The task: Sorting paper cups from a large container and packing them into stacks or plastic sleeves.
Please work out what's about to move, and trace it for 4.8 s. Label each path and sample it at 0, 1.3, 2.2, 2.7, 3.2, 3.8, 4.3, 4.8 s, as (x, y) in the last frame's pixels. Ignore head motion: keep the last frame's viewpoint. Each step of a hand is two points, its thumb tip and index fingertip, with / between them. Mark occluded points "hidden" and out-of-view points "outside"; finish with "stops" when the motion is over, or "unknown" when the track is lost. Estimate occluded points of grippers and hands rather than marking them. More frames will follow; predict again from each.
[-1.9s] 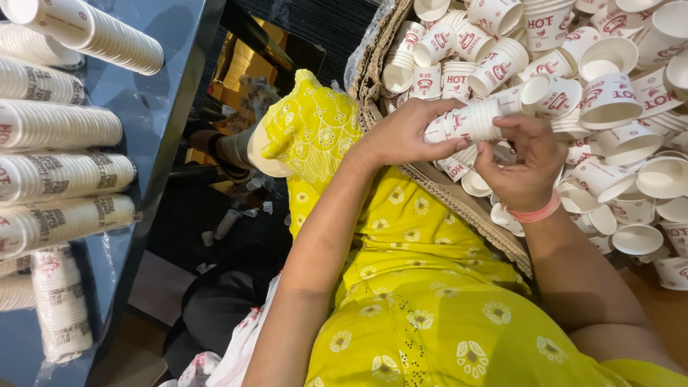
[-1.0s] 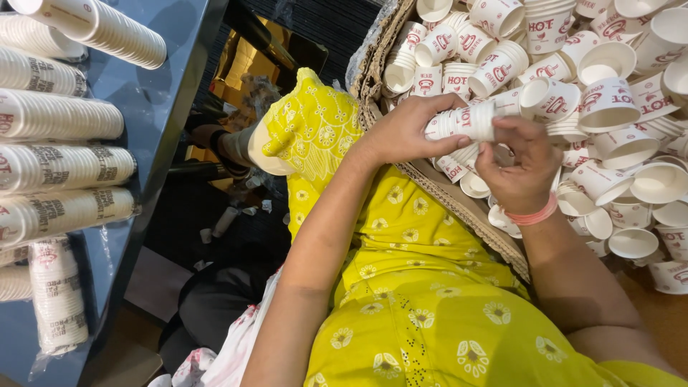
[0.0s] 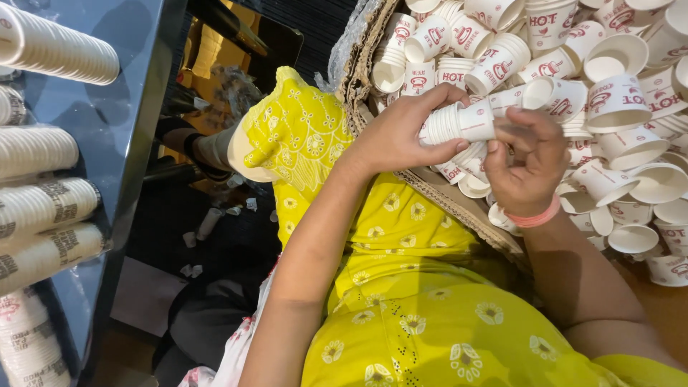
stack of nested white paper cups: (454, 124) (442, 122) (434, 116) (450, 122) (453, 118) (453, 118) (449, 117) (446, 119)
short stack of red-printed paper cups: hidden (486, 117) (493, 102) hidden hidden hidden hidden hidden
left hand: (464, 148)/(465, 103) (462, 146)/(463, 108) (456, 136)/(461, 90) (459, 150)/(466, 98) (462, 148)/(464, 98) (459, 145)/(466, 95) (455, 146)/(466, 92) (457, 146)/(468, 88)
right hand: (490, 141)/(512, 112) (499, 139)/(511, 108) (497, 127)/(504, 119) (476, 141)/(477, 129) (481, 139)/(485, 125) (484, 136)/(483, 128) (490, 128)/(489, 120) (490, 129)/(486, 119)

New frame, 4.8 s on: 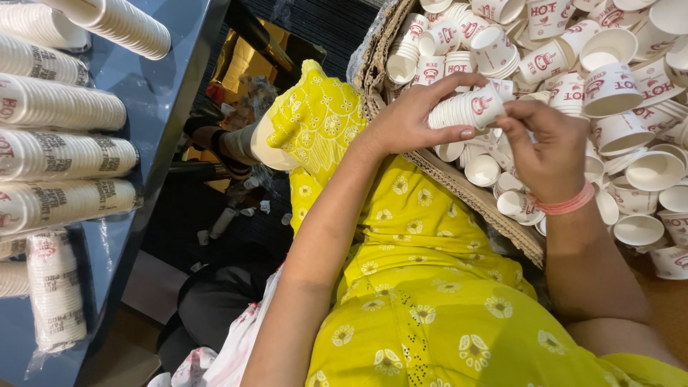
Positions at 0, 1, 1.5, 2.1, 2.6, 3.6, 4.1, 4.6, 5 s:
stack of nested white paper cups: (462, 111) (448, 88) (455, 107) (427, 70) (429, 70) (416, 67) (443, 75) (454, 82) (459, 84)
left hand: (471, 136)/(485, 81) (465, 109)/(467, 59) (470, 128)/(480, 60) (443, 79)/(430, 33) (444, 80)/(433, 34) (425, 73)/(408, 32) (455, 102)/(443, 24) (460, 113)/(467, 46) (457, 119)/(471, 48)
right hand: (505, 122)/(501, 112) (459, 168)/(451, 143) (475, 114)/(475, 101) (465, 134)/(460, 102) (459, 142)/(450, 113) (450, 97)/(443, 67) (487, 69)/(475, 61) (492, 85)/(490, 67) (503, 82)/(496, 68)

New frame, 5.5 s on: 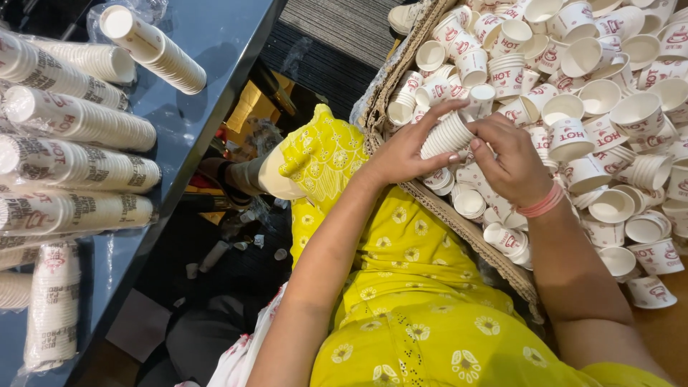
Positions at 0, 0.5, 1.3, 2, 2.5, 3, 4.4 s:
stack of nested white paper cups: (447, 137) (424, 104) (451, 142) (447, 135) (460, 133) (465, 130) (437, 141)
short stack of HOT paper cups: hidden hidden (500, 135) (489, 110) (496, 116) (493, 114) hidden
left hand: (454, 162)/(458, 103) (440, 119)/(415, 69) (461, 170)/(468, 120) (461, 159)/(454, 102) (461, 164)/(469, 103) (462, 163)/(467, 107) (451, 168)/(452, 102)
right hand: (474, 141)/(465, 123) (466, 136)/(463, 97) (493, 133)/(506, 112) (505, 127)/(494, 120) (497, 132)/(499, 123) (499, 134)/(507, 120) (465, 144)/(461, 129)

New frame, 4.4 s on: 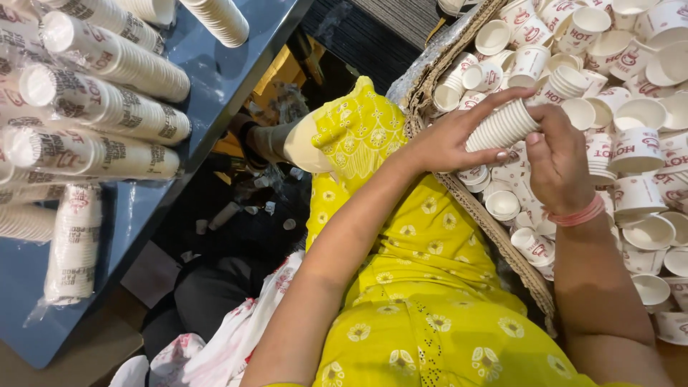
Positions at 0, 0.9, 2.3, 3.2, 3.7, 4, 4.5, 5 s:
stack of nested white paper cups: (501, 127) (483, 89) hidden hidden outside stops
small bunch of nested paper cups: hidden hidden hidden hidden hidden hidden (522, 63) (451, 80)
left hand: (507, 160)/(524, 85) (448, 75)/(460, 70) (472, 76)/(483, 63) (472, 82)/(478, 67) (475, 107)/(481, 95) (462, 94)/(467, 77) (474, 97)/(474, 62) (445, 77)/(452, 66)
right hand: (526, 134)/(526, 117) (482, 135)/(467, 71) unknown

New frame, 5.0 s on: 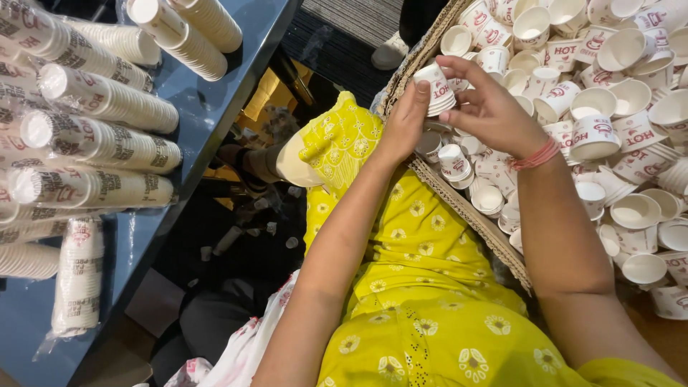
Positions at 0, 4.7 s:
left hand: (429, 87)/(435, 76) (458, 106)/(467, 92)
right hand: (445, 111)/(440, 61) (171, 34)/(195, 36)

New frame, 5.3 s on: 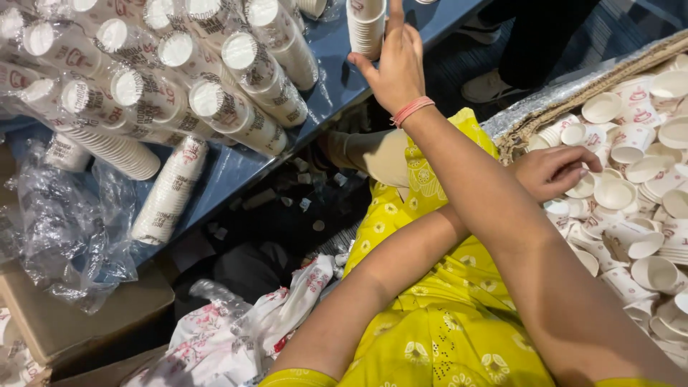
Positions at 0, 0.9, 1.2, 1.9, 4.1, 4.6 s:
small white paper cup with red print: hidden (580, 162) (586, 164) (562, 151) hidden hidden
left hand: (582, 173)/(597, 165) (558, 173)/(580, 132) (570, 188)/(580, 139) (558, 164)/(562, 110) (574, 177)/(593, 151) (573, 181)/(589, 157)
right hand: (354, 56)/outside (577, 179)/(586, 142) (586, 180)/(589, 153) (568, 172)/(575, 131) unknown

